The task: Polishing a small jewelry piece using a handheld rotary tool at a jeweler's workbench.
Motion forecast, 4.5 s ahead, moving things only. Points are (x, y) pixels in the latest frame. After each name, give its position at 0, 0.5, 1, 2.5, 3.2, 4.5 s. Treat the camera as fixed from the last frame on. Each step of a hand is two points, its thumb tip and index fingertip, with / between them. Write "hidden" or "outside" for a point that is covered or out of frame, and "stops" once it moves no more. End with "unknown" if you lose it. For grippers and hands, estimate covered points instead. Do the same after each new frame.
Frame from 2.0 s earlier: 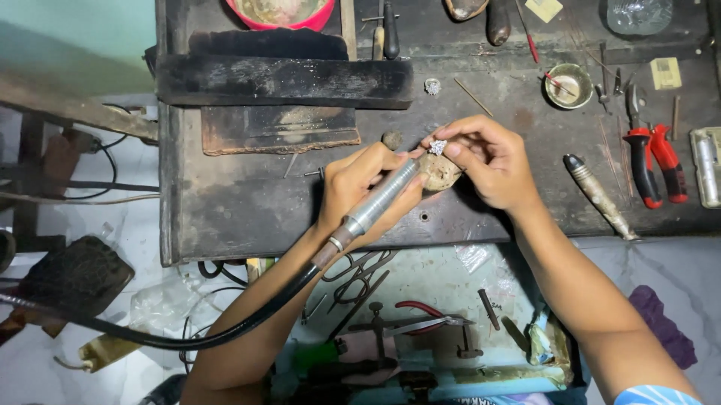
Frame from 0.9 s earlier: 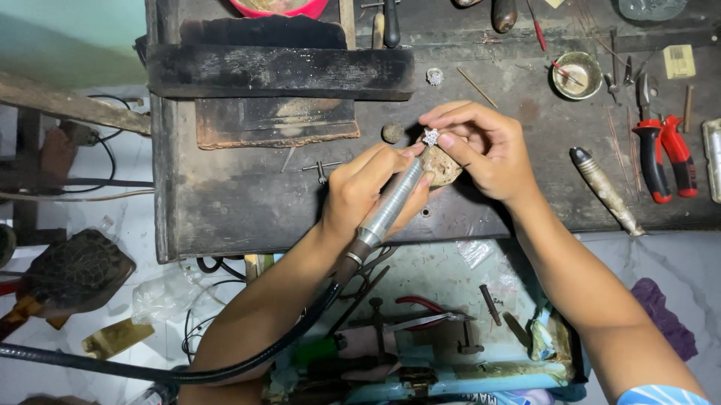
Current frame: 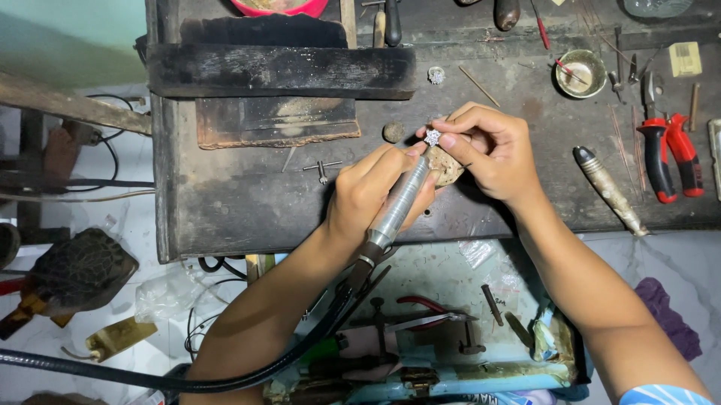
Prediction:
silver rotary tool handpiece: (398, 206) (400, 199) (415, 200) (394, 202) (386, 202) (342, 174)
left hand: (424, 169)/(414, 171) (425, 157)/(412, 168) (438, 163)/(423, 171) (423, 167)/(411, 170) (422, 169)/(408, 172) (401, 144)/(394, 142)

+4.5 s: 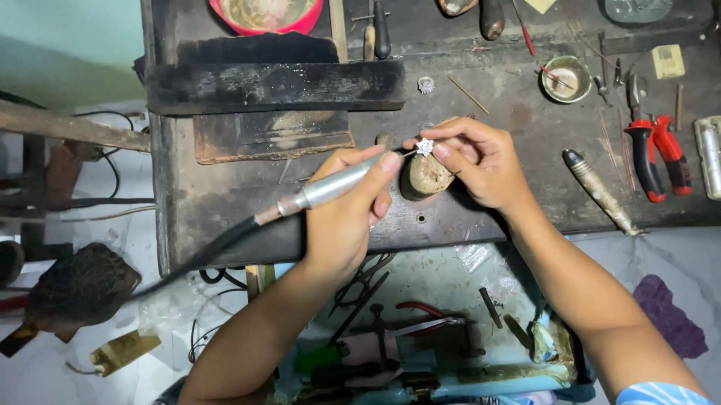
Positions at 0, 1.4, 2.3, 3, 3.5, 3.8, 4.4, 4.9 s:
silver rotary tool handpiece: (336, 185) (385, 209) (403, 204) (370, 207) (380, 206) (380, 206) (379, 206) (392, 203)
left hand: (392, 154)/(385, 151) (419, 181)/(400, 183) (425, 175)/(412, 184) (416, 178)/(396, 172) (417, 176)/(395, 175) (418, 176)/(395, 174) (418, 178)/(396, 175) (416, 169)/(402, 177)

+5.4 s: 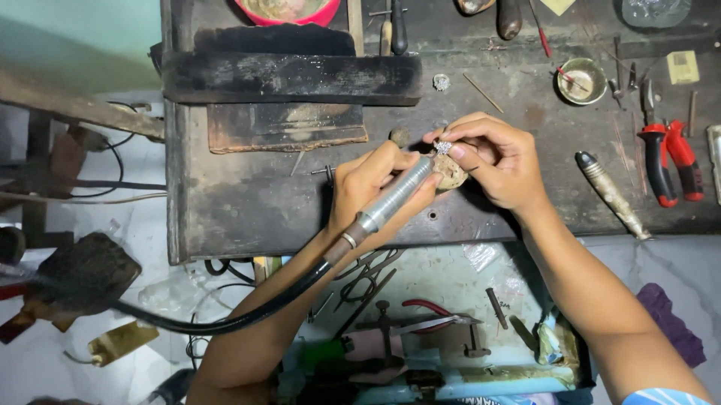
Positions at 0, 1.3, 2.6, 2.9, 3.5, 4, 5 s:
silver rotary tool handpiece: (391, 200) (412, 202) (388, 194) (397, 200) (404, 200) (406, 200) (415, 195)
left hand: (432, 174)/(411, 169) (432, 172)/(421, 177) (429, 167)/(413, 161) (436, 169)/(417, 169) (435, 169)/(418, 169) (435, 168)/(420, 171) (439, 165)/(426, 172)

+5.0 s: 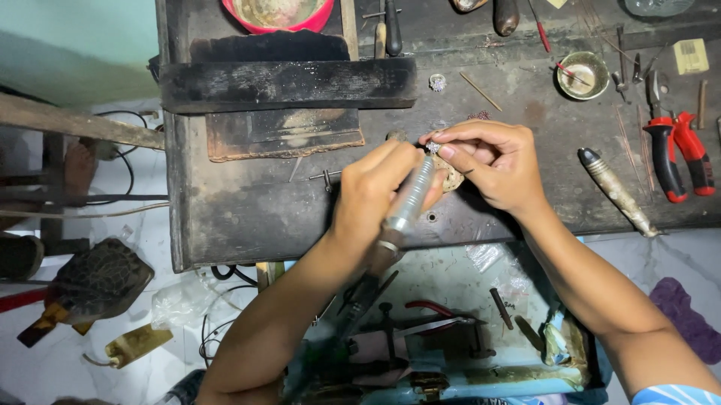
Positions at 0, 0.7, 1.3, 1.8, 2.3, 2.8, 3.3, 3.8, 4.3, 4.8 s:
silver rotary tool handpiece: (408, 202) (399, 203) (402, 210) (401, 210) (408, 207) (398, 200) (386, 209) (386, 208) (394, 208) (397, 209)
right hand: (431, 150)/(432, 141) (431, 148)/(432, 138) (437, 148)/(439, 135) (436, 150)/(437, 138) (436, 150)/(436, 142) (435, 150)/(437, 140) (436, 148)/(438, 135) (439, 148)/(439, 131) (435, 147)/(440, 132) (441, 148)/(448, 135)

